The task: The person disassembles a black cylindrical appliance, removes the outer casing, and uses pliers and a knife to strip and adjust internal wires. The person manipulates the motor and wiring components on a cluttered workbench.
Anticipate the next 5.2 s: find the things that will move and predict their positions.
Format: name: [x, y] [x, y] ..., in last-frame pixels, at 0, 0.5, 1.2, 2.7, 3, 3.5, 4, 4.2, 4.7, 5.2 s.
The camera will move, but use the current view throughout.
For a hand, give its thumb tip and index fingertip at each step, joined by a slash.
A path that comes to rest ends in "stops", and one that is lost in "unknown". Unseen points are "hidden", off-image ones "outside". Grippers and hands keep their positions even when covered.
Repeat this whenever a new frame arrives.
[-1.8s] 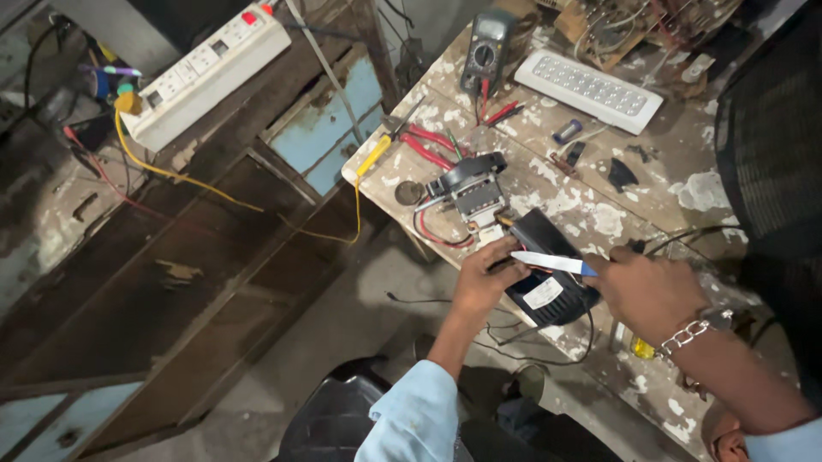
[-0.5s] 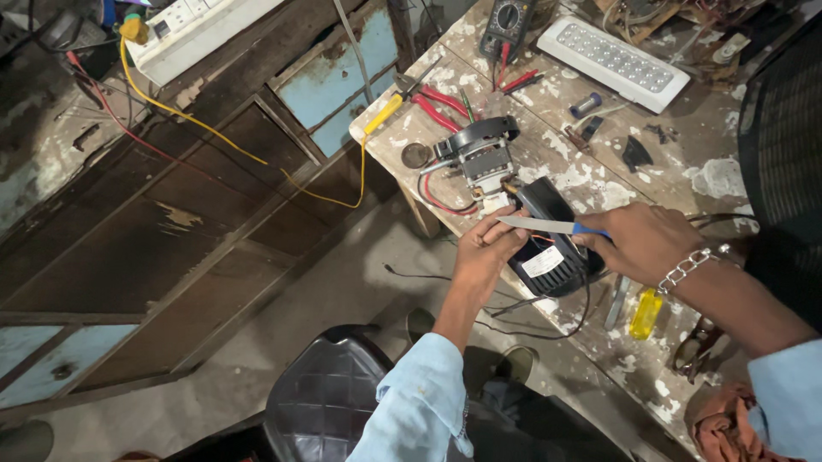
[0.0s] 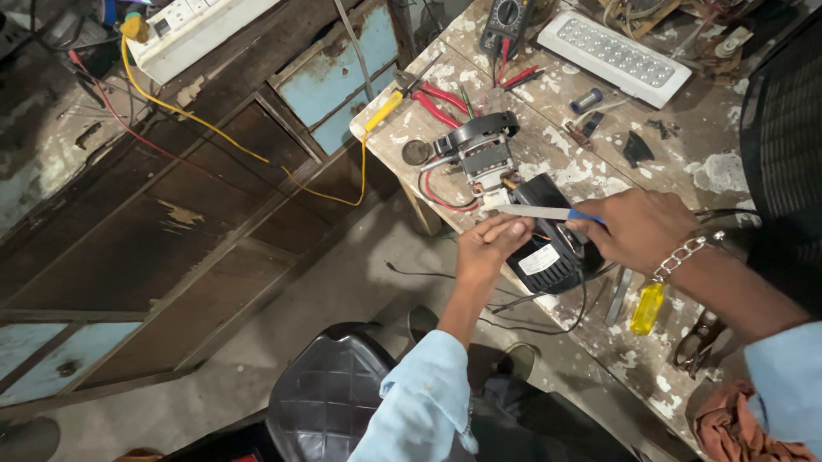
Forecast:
blue-handled knife: [565, 214] [556, 224] [539, 220] [537, 205] [538, 204] [530, 203] [527, 197] [528, 196] hidden hidden
left hand: [518, 227]/[517, 214] [527, 227]/[525, 219] [517, 228]/[518, 219] [523, 216]/[526, 208] [527, 211]/[532, 204] [528, 209]/[535, 204] [534, 205]/[537, 205] [535, 204]/[539, 204] [542, 207]/[544, 204] [541, 211]/[541, 206]
right hand: [575, 230]/[579, 220] [569, 222]/[572, 249] [525, 236]/[562, 222] [541, 217]/[568, 214] [550, 215]/[569, 208] [539, 205]/[557, 212] [538, 204]/[549, 213] [538, 202]/[556, 216] [552, 204]/[574, 215] [553, 216]/[575, 236]

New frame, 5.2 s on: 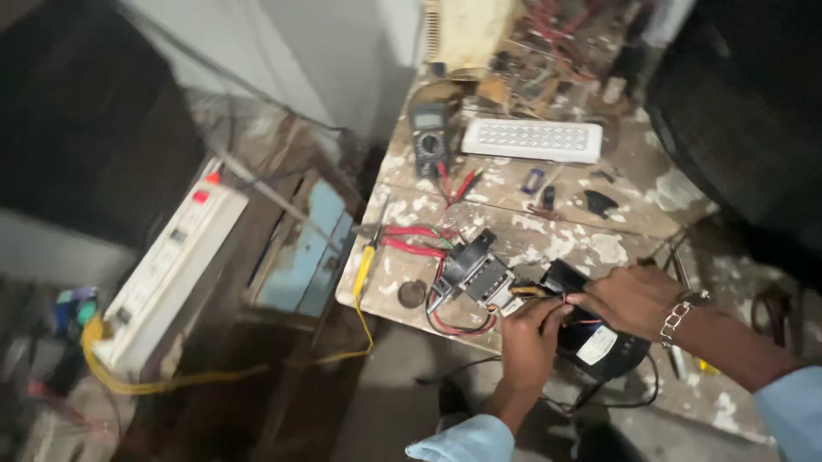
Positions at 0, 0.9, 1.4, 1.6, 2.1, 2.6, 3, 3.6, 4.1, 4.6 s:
blue-handled knife: hidden [568, 283] [652, 300] [647, 331] [645, 336] [579, 342] [591, 334] [599, 325] [603, 326] [607, 322]
thin red internal wire: [569, 312] [571, 291] [562, 311] [565, 307] [569, 322] [590, 329] [577, 328] [580, 312] stops
left hand: [565, 308]/[562, 302] [565, 304]/[564, 296] [560, 318]/[557, 307] [563, 315]/[561, 306] [566, 324]/[567, 314] [562, 321]/[578, 323] stops
right hand: [574, 302]/[601, 307] [585, 308]/[621, 308] [611, 306]/[648, 286] [589, 373]/[646, 310] [620, 349]/[625, 332] [582, 354]/[593, 332] [583, 348]/[603, 337] [595, 343]/[615, 333] [594, 340]/[622, 336] [598, 338]/[629, 348]

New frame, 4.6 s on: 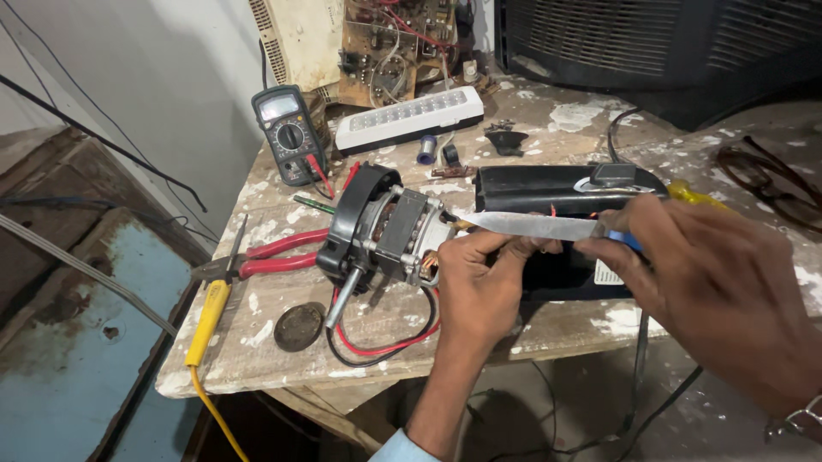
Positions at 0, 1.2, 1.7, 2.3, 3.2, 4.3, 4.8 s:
blue-handled knife: [593, 231] [605, 237] [596, 248] [591, 243] [581, 243] [637, 198] [586, 259]
thin red internal wire: [554, 213] [561, 243] [558, 232] [559, 229] [557, 228] [558, 240] [556, 239]
left hand: [539, 234]/[552, 230] [534, 253]/[558, 246] [534, 247]/[542, 230] [541, 238]/[557, 240] [543, 242]/[554, 248] stops
right hand: [596, 260]/[642, 251] [615, 246]/[627, 237] [592, 277]/[598, 227] [583, 272]/[559, 192] [570, 270]/[556, 215] [647, 216]/[665, 153] [579, 280]/[601, 238]

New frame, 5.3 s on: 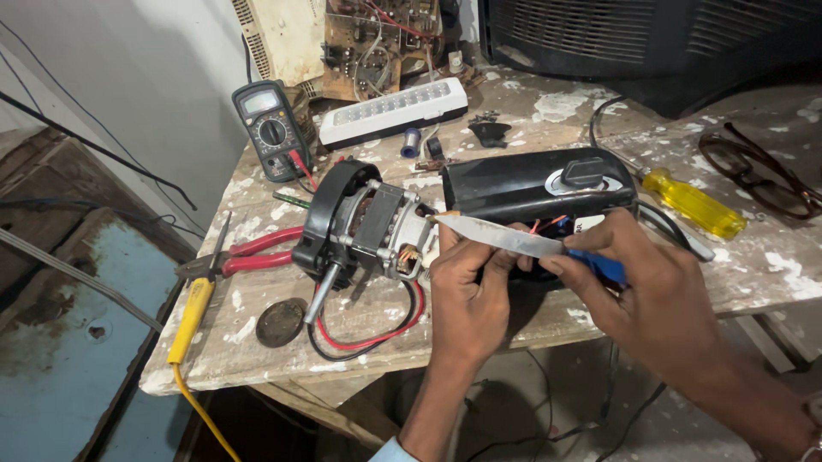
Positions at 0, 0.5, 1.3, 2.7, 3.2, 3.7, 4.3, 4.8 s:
blue-handled knife: [560, 250] [559, 252] [554, 249] [553, 236] [559, 235] [548, 241] stops
left hand: [521, 238]/[529, 238] [521, 240]/[531, 237] [524, 241]/[536, 239] [516, 236]/[526, 221] [523, 239]/[518, 225] [513, 232]/[522, 227] [508, 228]/[517, 221] [508, 230]/[514, 225]
right hand: [553, 266]/[582, 244] [559, 265]/[585, 249] [561, 254]/[578, 255] [555, 256]/[573, 232] [562, 256]/[579, 230] [553, 264]/[566, 238] stops

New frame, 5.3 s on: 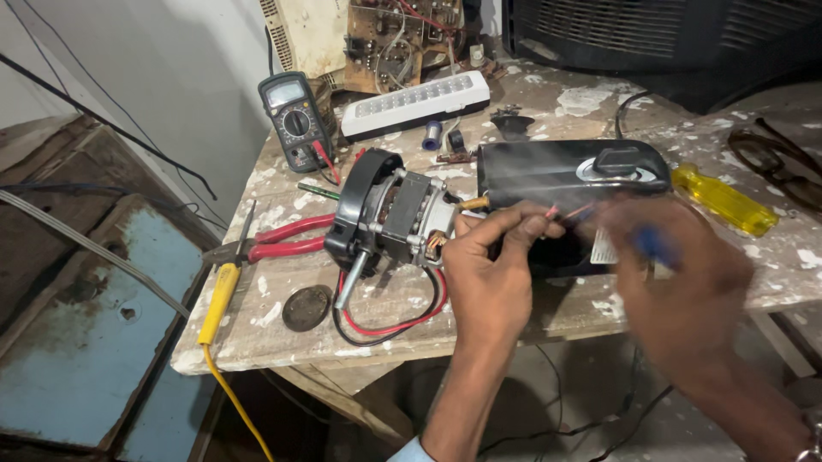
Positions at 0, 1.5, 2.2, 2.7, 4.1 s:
blue-handled knife: [616, 225] [577, 240] [704, 135] [610, 219] [582, 258]
left hand: [540, 220]/[547, 216] [538, 222]/[545, 209] [547, 223]/[551, 215] [554, 228]/[542, 217] [548, 233]/[541, 219]
right hand: [618, 239]/[622, 226] [564, 243]/[569, 207] [685, 161]/[697, 170] [601, 241]/[613, 222] [593, 263]/[553, 207]

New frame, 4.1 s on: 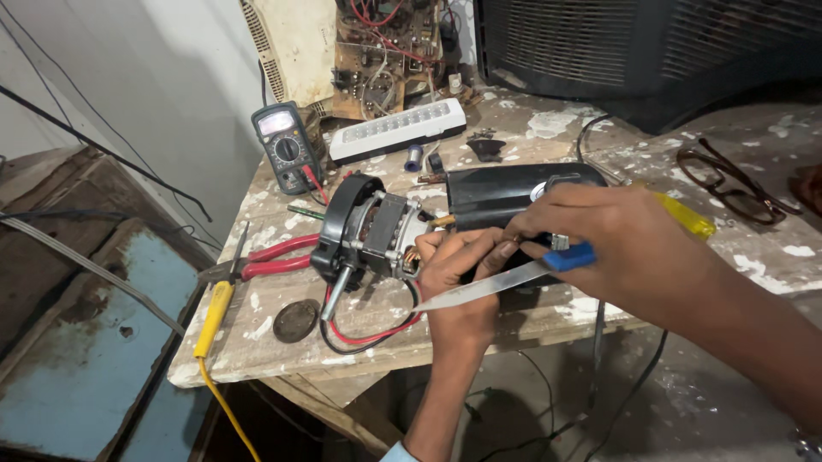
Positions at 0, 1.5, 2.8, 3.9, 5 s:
blue-handled knife: [539, 267] [544, 287] [518, 261] [559, 257] [571, 249]
thin red internal wire: [518, 237] [513, 234] [520, 235] [528, 232] [531, 227]
right hand: [550, 271]/[512, 222] [558, 263]/[525, 232] [520, 256]/[537, 237] [556, 283]/[573, 263] [563, 262]/[573, 259]

